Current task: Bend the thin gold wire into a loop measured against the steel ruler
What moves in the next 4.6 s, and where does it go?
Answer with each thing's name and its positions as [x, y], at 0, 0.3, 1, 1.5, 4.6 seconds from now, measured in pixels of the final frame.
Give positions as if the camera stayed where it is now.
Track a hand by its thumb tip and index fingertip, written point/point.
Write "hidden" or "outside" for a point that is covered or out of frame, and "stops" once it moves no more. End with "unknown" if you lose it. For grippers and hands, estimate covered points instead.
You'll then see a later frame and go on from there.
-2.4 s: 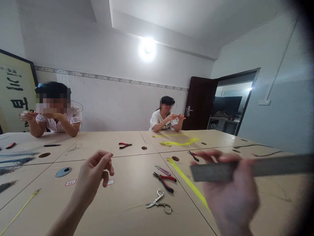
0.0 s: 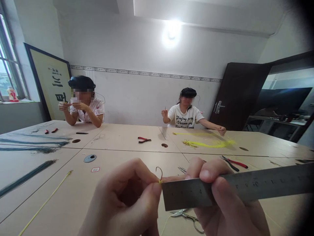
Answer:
steel ruler: [250, 186] [250, 186] [248, 186] [246, 187] [193, 97]
left hand: [163, 185]/[154, 200] [163, 183]/[157, 199] [162, 187]/[161, 202] [156, 184]/[161, 202] [165, 183]/[157, 207]
right hand: [216, 174]/[206, 181] [216, 175]/[206, 182] [217, 176]/[207, 183] [217, 174]/[207, 180] [161, 175]/[158, 183]

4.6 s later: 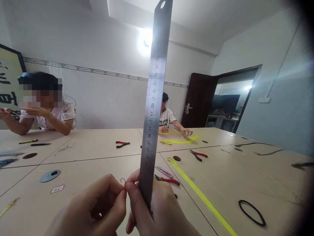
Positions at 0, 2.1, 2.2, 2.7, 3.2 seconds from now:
steel ruler: [155, 102] [187, 168] [181, 174] [181, 184] [182, 184]
right hand: [124, 183]/[124, 192] [175, 163]/[156, 173] [162, 177]/[153, 176] [164, 169]/[149, 187] [166, 172]/[151, 195]

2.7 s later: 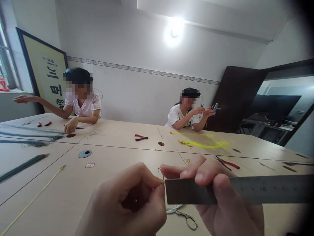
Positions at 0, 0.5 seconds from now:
left hand: [157, 188]/[154, 208] [148, 188]/[164, 209]
right hand: [217, 169]/[199, 183] [221, 173]/[206, 193]

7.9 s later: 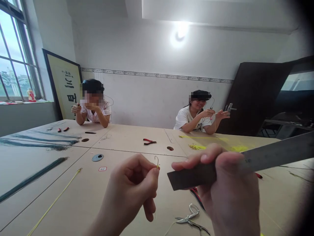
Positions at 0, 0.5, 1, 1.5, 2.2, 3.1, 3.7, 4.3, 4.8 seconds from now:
steel ruler: [250, 161] [238, 168] [246, 179] [243, 183] stops
gold wire hook with thin yellow line: [158, 161] [154, 159] [158, 162] [161, 170] [161, 171] [164, 174] stops
left hand: [156, 167]/[153, 180] [157, 166]/[152, 179] [164, 175]/[155, 187] [164, 187]/[154, 198] [162, 187]/[154, 200] [154, 187]/[155, 206] [152, 189]/[154, 210] [150, 190]/[154, 211] [148, 188]/[154, 210]
right hand: [225, 145]/[203, 161] [185, 152]/[189, 159] [187, 169]/[195, 178] [186, 166]/[199, 177] [185, 169]/[202, 179] [189, 169]/[204, 180] [193, 176]/[209, 187] [189, 172]/[204, 181] [187, 171]/[202, 181]

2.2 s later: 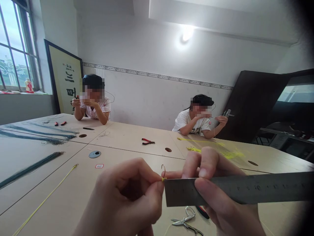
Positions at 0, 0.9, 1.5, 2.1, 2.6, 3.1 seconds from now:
left hand: [165, 187]/[156, 200] [156, 187]/[157, 205] [155, 189]/[157, 209] [152, 189]/[156, 211] [151, 188]/[156, 210] [149, 186]/[157, 210]
right hand: [190, 171]/[206, 182] [194, 171]/[209, 183] [198, 178]/[213, 190] [195, 174]/[208, 184] stops

